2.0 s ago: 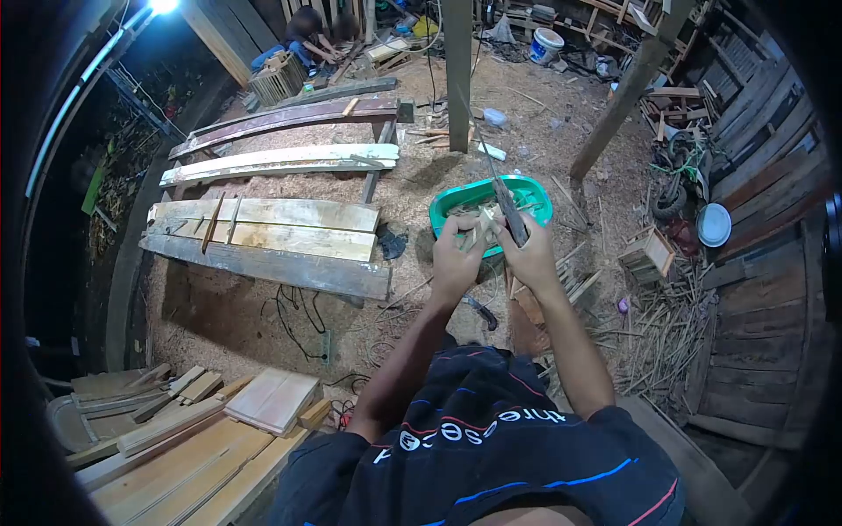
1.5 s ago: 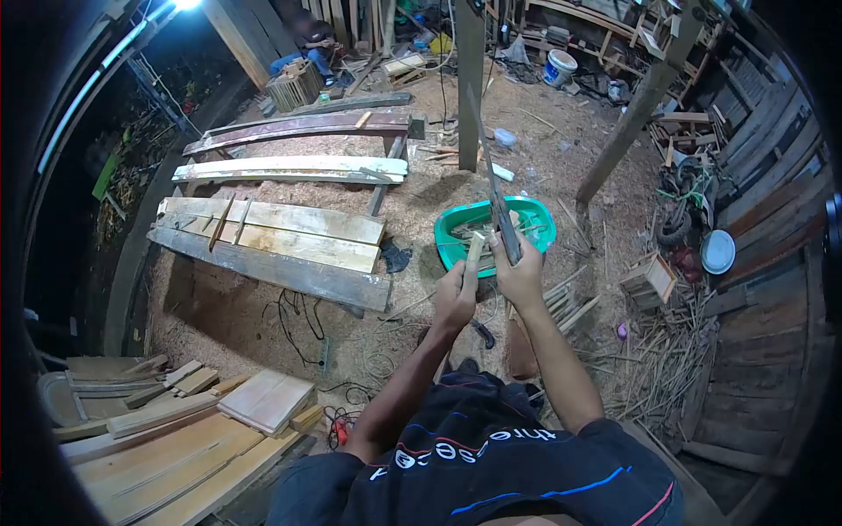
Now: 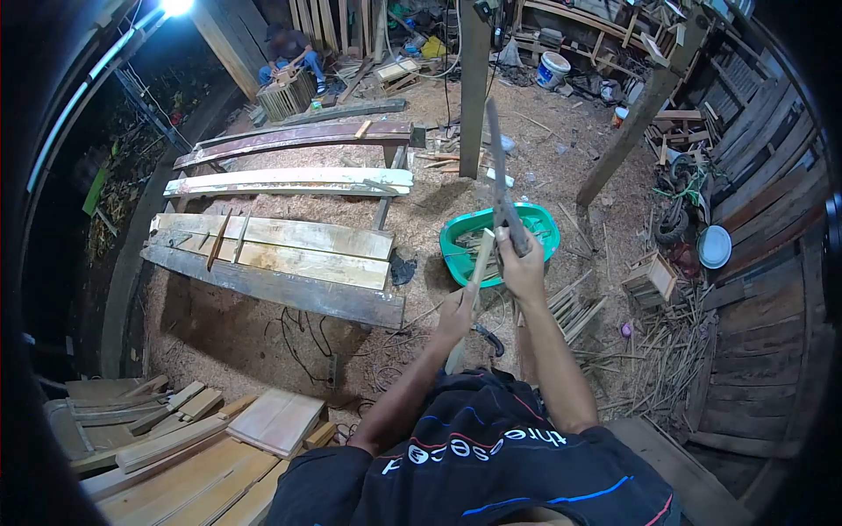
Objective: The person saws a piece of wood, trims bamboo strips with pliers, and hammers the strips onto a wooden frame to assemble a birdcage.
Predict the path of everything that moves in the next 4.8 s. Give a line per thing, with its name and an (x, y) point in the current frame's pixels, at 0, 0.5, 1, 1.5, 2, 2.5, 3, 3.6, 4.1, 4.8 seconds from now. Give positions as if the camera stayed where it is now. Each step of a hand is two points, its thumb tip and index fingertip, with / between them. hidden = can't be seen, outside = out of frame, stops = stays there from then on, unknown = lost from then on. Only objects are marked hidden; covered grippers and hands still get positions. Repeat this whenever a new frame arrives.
hand saw: (501, 191) (495, 167) (501, 176) (513, 180) (533, 191) (486, 209) (503, 188) (467, 161) (448, 169) (543, 128)
flat bamboo strip: (472, 289) (486, 272) (481, 273) (483, 276) (502, 277) (486, 281) (478, 286) (467, 278) (456, 278) (481, 298)
left hand: (471, 282)/(475, 307) (487, 265)/(488, 287) (483, 266)/(487, 290) (483, 271)/(486, 294) (502, 273)/(504, 295) (485, 278)/(492, 296) (481, 267)/(485, 294) (463, 244)/(471, 251) (455, 253)/(461, 257) (489, 265)/(505, 268)
right hand: (501, 230)/(498, 236) (517, 214)/(500, 218) (510, 210)/(503, 215) (516, 227)/(511, 230) (533, 239)/(525, 244) (502, 243)/(498, 242) (507, 227)/(507, 239) (478, 207)/(485, 199) (465, 211)/(468, 216) (540, 214)/(549, 197)

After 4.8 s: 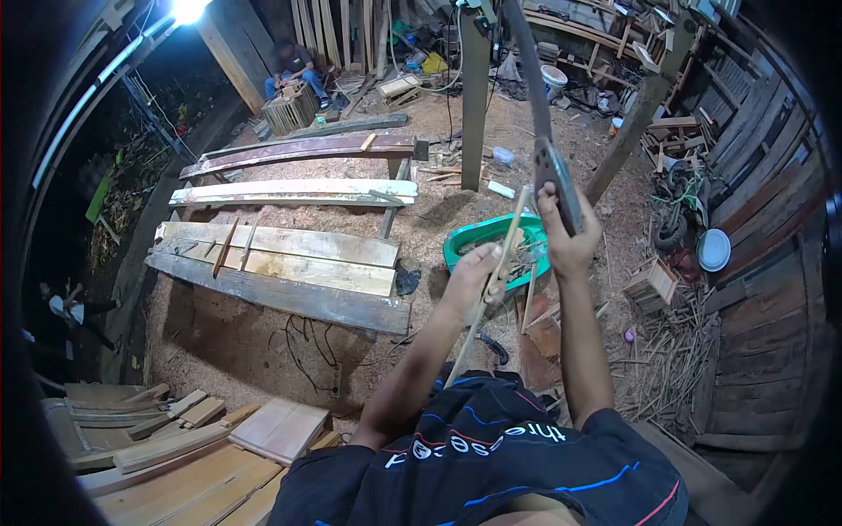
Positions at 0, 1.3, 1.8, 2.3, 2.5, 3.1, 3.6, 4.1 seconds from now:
hand saw: (541, 125) (507, 148) (513, 126) (531, 134) (544, 199) (526, 303) (504, 310) (501, 279)
flat bamboo strip: (489, 283) (481, 273) (487, 264) (482, 262) (455, 274) (466, 322) (480, 310) (476, 303)
left hand: (496, 251)/(511, 255) (488, 238)/(498, 243) (488, 231)/(505, 238) (484, 219)/(499, 231) (451, 232)/(466, 237) (470, 296)/(478, 302) (484, 296)/(488, 303) (481, 290)/(483, 298)
right hand: (541, 200)/(548, 186) (515, 197)/(512, 199) (522, 178)/(521, 179) (541, 177)/(537, 186) (557, 217)/(539, 226) (518, 312)/(512, 325) (501, 306)/(501, 314) (502, 280)/(504, 282)

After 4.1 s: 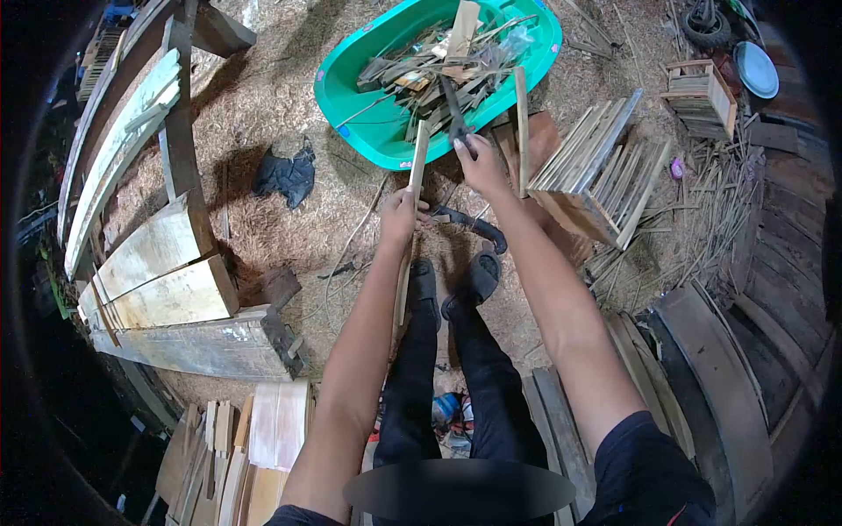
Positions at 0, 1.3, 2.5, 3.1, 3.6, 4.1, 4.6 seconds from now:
flat bamboo strip: (409, 221) hidden (724, 432) (624, 311) (603, 303) (611, 291) (601, 283)

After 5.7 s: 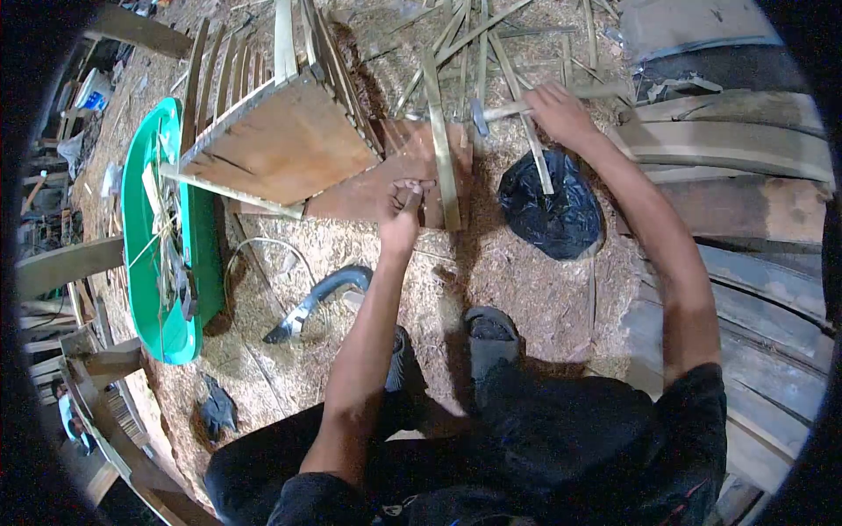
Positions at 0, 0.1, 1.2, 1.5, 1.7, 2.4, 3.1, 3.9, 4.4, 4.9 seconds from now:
wooden-handled hammer: (533, 104) (533, 116) (497, 191) (487, 184) (490, 179) (491, 184) (502, 217) (505, 217) (505, 216) (513, 220)
left hand: (419, 187)/(419, 187) (421, 195)/(420, 195) (436, 189)/(434, 182) (440, 191)/(439, 188) (451, 197)/(452, 196) (448, 196)/(443, 192) (447, 203)/(445, 195) stops
right hand: (539, 116)/(527, 97) (521, 133)/(529, 122) (481, 199)/(491, 194) (465, 195)/(475, 188) (465, 189)/(474, 181) (495, 198)/(495, 188) (527, 244)/(519, 213) (533, 246)/(522, 216) (532, 247)/(520, 217) (529, 252)/(529, 217)

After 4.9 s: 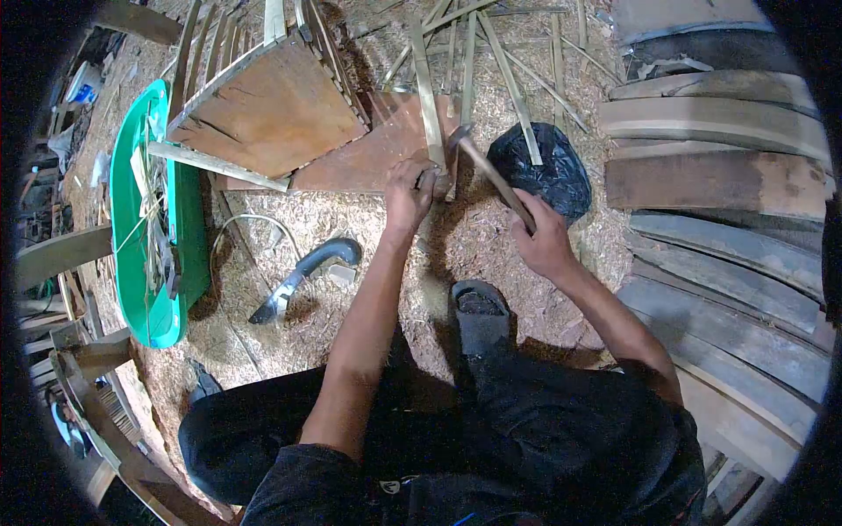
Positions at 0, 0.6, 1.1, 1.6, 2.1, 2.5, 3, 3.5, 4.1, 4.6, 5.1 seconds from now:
flat bamboo strip: (428, 99) (425, 97) (426, 97) (426, 97) (424, 95) (424, 97) (424, 97) (423, 97) (410, 93) outside outside
wooden-handled hammer: (501, 185) (487, 191) (483, 202) (484, 204) (484, 201) (488, 193) (492, 193) (490, 195) (453, 109) (481, 10) outside
left hand: (434, 174)/(432, 166) (435, 173)/(434, 166) (434, 173)/(434, 164) (434, 173)/(435, 164) (435, 172)/(434, 165) (434, 176)/(434, 169) (436, 174)/(434, 167) (433, 173)/(434, 166) (405, 149)/(405, 143) (206, 12)/(218, 2) (208, 38)/(239, 35)
right hand: (518, 217)/(517, 182) (509, 230)/(509, 201) (508, 239)/(506, 207) (508, 241)/(509, 207) (510, 241)/(511, 206) (509, 240)/(511, 208) (513, 240)/(514, 205) (508, 237)/(512, 211) (419, 116)/(420, 112) (425, 35)/(436, 21) (247, 8)/outside

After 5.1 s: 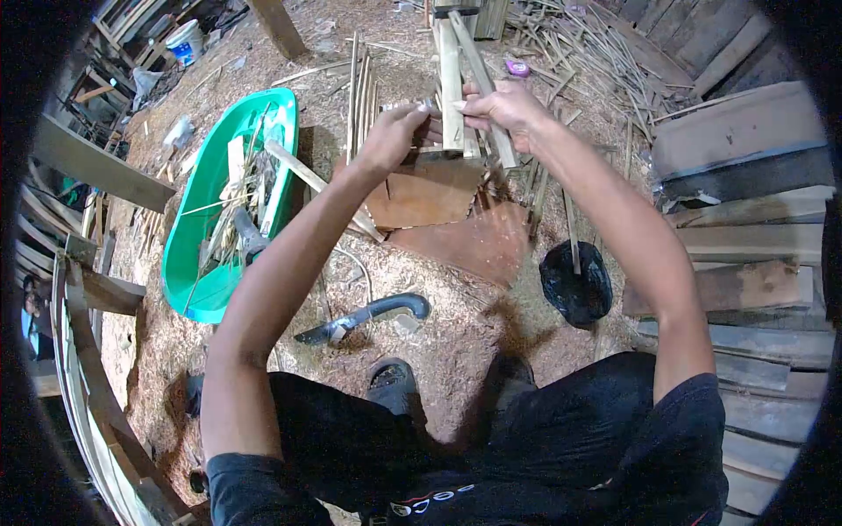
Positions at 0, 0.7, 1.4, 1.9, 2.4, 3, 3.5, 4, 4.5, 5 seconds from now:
flat bamboo strip: (450, 82) (438, 101) (424, 90) (418, 88) (417, 79) (422, 84) (421, 77) (466, 148) (479, 223) (508, 211)
wooden-handled hammer: (483, 82) (467, 82) (468, 88) (466, 86) (468, 86) (485, 77) (476, 93) (521, 220) (513, 256) hidden
partly built bamboo birdcage: (414, 147) (410, 155) (408, 152) (407, 150) (407, 148) (408, 152) (407, 150) (399, 159) stops
left hand: (428, 106)/(440, 116) (444, 169)/(440, 158) (445, 159)/(441, 150) (441, 156)/(439, 146) (437, 142)/(432, 138) (438, 142)/(431, 141) (436, 132)/(432, 130) (477, 257)/(484, 221) (461, 296)/(470, 284) (477, 294)/(492, 284)
right hand: (461, 104)/(461, 93) (456, 113)/(457, 104) (456, 117)/(454, 98) (457, 118)/(454, 103) (467, 125)/(464, 111) (479, 125)/(475, 117) (470, 129)/(478, 134) (516, 231)/(522, 227) (509, 274)/(522, 268) (521, 211)/(523, 213)

